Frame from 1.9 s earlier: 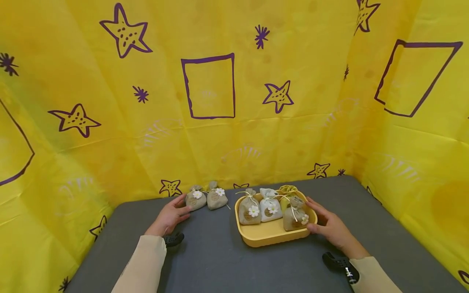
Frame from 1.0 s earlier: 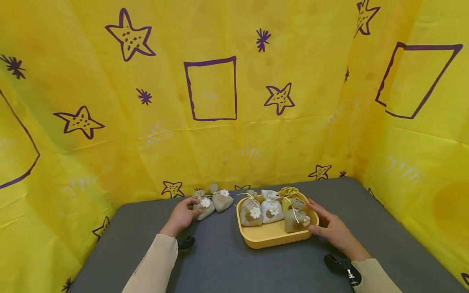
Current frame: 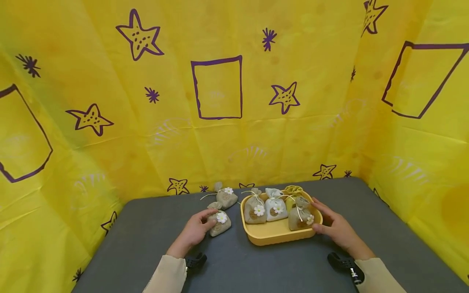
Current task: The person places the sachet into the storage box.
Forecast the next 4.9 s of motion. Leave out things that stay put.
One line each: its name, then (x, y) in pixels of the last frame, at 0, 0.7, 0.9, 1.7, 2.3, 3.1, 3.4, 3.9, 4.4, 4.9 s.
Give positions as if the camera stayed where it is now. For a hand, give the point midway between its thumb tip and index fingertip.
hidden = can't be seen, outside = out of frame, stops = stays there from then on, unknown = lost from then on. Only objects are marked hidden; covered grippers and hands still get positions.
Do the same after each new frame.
burlap sachet with white flower: (219, 222) (221, 223) (219, 222) (234, 220) (261, 219) (277, 221) stops
left hand: (215, 218) (216, 220) (214, 219) (230, 215) (258, 215) (275, 219) (280, 219) (282, 220) (281, 218) (256, 213)

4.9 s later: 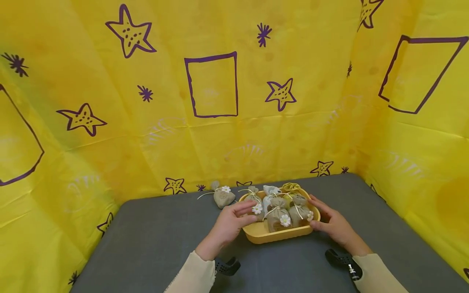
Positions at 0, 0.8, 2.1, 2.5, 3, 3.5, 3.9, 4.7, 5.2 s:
burlap sachet with white flower: (224, 197) (224, 197) (227, 199) (226, 214) (227, 220) (229, 223) (226, 221) (225, 200) (250, 207)
left hand: (254, 212) (205, 214) (221, 199) (220, 216) (225, 217) (228, 222) (224, 218) (221, 199) (245, 205)

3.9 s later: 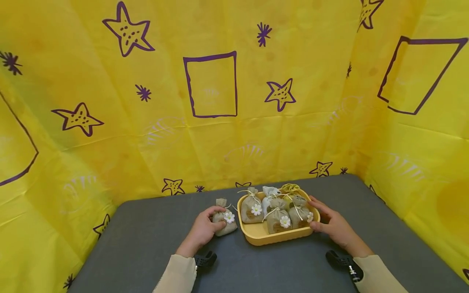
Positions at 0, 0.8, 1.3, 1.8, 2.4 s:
burlap sachet with white flower: (225, 222) (225, 201) (250, 208) (263, 218) (258, 223)
left hand: (223, 219) (221, 200) (245, 206) (261, 217) (256, 221)

